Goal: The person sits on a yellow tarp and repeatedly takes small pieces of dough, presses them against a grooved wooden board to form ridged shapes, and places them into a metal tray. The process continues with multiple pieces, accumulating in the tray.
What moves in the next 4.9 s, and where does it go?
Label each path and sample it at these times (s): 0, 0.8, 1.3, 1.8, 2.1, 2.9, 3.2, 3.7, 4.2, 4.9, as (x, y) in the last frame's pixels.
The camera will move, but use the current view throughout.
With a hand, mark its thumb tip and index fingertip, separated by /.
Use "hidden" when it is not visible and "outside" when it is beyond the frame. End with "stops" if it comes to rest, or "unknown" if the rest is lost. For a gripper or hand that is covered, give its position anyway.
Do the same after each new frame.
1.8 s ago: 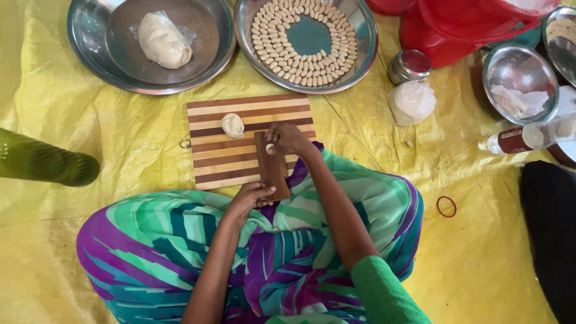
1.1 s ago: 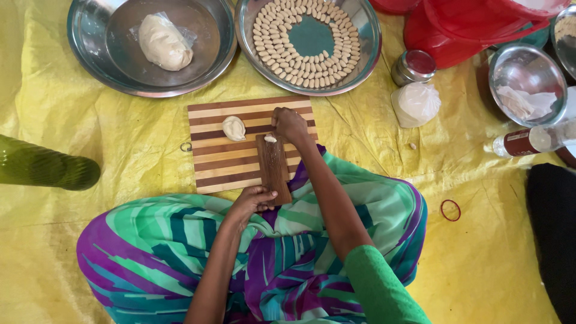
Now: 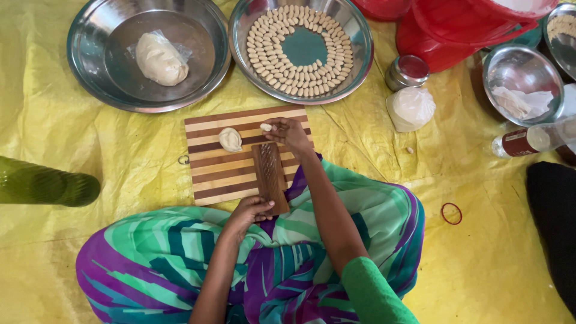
grooved wooden board: (270, 178) (269, 177) (273, 175) (273, 175) (274, 179) (280, 174) (278, 172) (280, 172) (277, 171) (279, 166)
right hand: (277, 128)/(269, 124) (346, 62)/(336, 62) (330, 48)/(334, 51) unknown

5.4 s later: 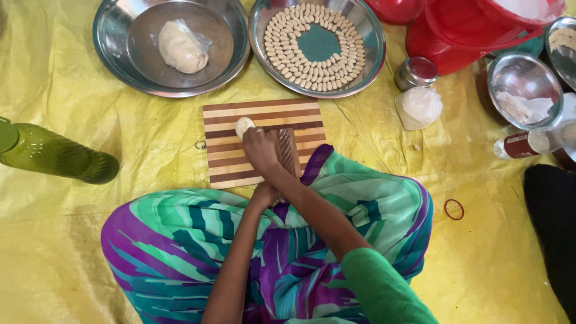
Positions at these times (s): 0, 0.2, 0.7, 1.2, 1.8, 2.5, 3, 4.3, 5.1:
small dough piece: hidden hidden hidden hidden (304, 143) (278, 153) (244, 160) stops
right hand: (251, 142)/(252, 136) (253, 150)/(254, 143) (256, 141)/(259, 140) (247, 148)/(249, 141) (311, 143)/(307, 139) (280, 154)/(279, 149) (249, 161)/(250, 158) (258, 159)/(245, 156) (247, 163)/(251, 155)

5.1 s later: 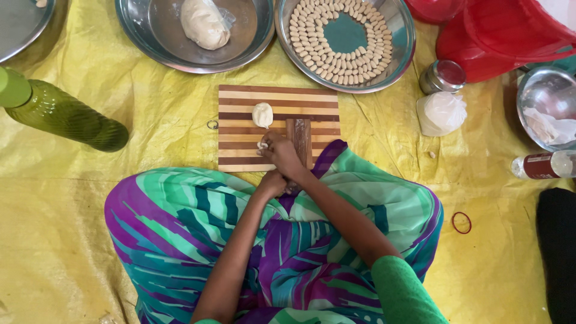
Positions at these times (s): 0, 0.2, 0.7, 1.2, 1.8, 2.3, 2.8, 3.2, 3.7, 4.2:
small dough piece: (261, 145) (259, 148) (259, 148) (257, 151) (307, 145) (320, 136) (323, 134) (324, 133) (320, 140) (314, 138)
right hand: (261, 151)/(265, 143) (271, 137)/(265, 125) (269, 139)/(261, 117) (259, 155)/(252, 145) (306, 148)/(309, 140) (319, 140)/(322, 132) (321, 137)/(319, 132) (322, 137)/(321, 133) (319, 141)/(320, 137) (313, 139)/(311, 135)

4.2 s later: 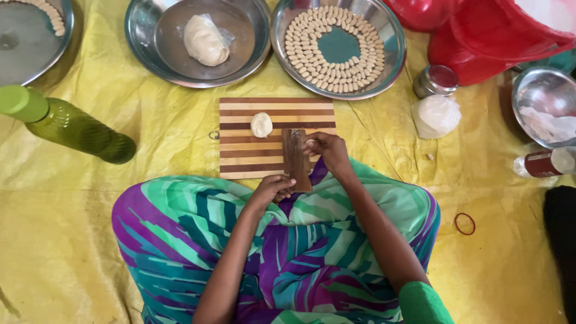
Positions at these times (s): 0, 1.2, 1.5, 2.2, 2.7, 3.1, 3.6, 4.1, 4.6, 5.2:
small dough piece: (310, 144) (310, 139) (299, 148) (293, 148) (293, 142) (294, 133) (294, 131) (293, 132) (320, 92) (360, 53)
right hand: (308, 144)/(306, 141) (308, 143)/(308, 137) (297, 151)/(299, 144) (294, 154)/(304, 140) (293, 143)/(302, 126) (299, 127)/(303, 115) (307, 132)/(304, 128) (293, 136)/(295, 127) (338, 86)/(325, 87) (358, 47)/(357, 45)

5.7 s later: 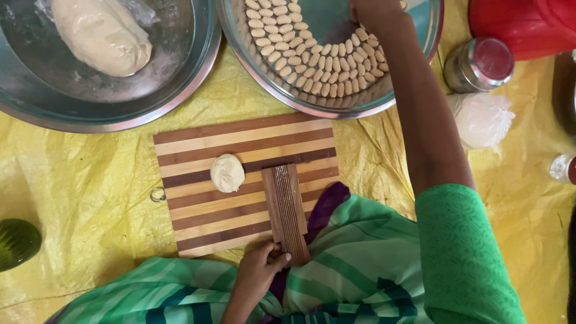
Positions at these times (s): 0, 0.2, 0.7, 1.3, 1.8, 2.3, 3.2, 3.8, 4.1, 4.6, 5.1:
grooved wooden board: (286, 214) (284, 213) (287, 215) (291, 203) (291, 209) (290, 202) (287, 209) (288, 214) (287, 208) (286, 205) (285, 201)
small flattened dough lump: (227, 173) (227, 173) (227, 173) (220, 178) (195, 194) (199, 188) (196, 196) (211, 204) (204, 203) (193, 183) (189, 189)
left hand: (289, 256)/(282, 255) (287, 256)/(280, 256) (288, 259)/(280, 258) (289, 250)/(283, 250) (288, 252)/(287, 245) (286, 238)/(284, 240) (282, 248)/(284, 251) (282, 250)/(285, 254) (282, 246)/(283, 249) (285, 246)/(280, 234) (285, 238)/(278, 223)
right hand: (360, 12)/(359, 12) (359, 5)/(359, 5) (284, 84)/(271, 83) (224, 196)/(230, 179) (206, 235)/(191, 218) (225, 210)/(230, 197) (221, 224)/(217, 208) (236, 217)/(220, 201) (226, 213)/(223, 203) (217, 204)/(216, 198) (216, 213)/(210, 207)

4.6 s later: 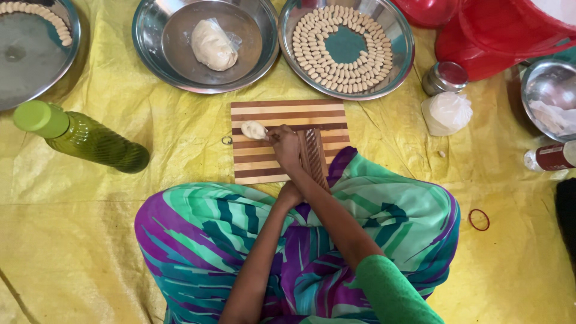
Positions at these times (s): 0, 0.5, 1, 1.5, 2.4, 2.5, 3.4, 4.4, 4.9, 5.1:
right hand: (269, 138)/(269, 133) (268, 140)/(265, 135) (268, 141)/(272, 138) (266, 144)/(264, 139) (275, 144)/(268, 134) (275, 141)/(272, 132) (276, 144)/(276, 139) (272, 145)/(283, 136) (279, 144)/(276, 140) (278, 145)/(274, 139)

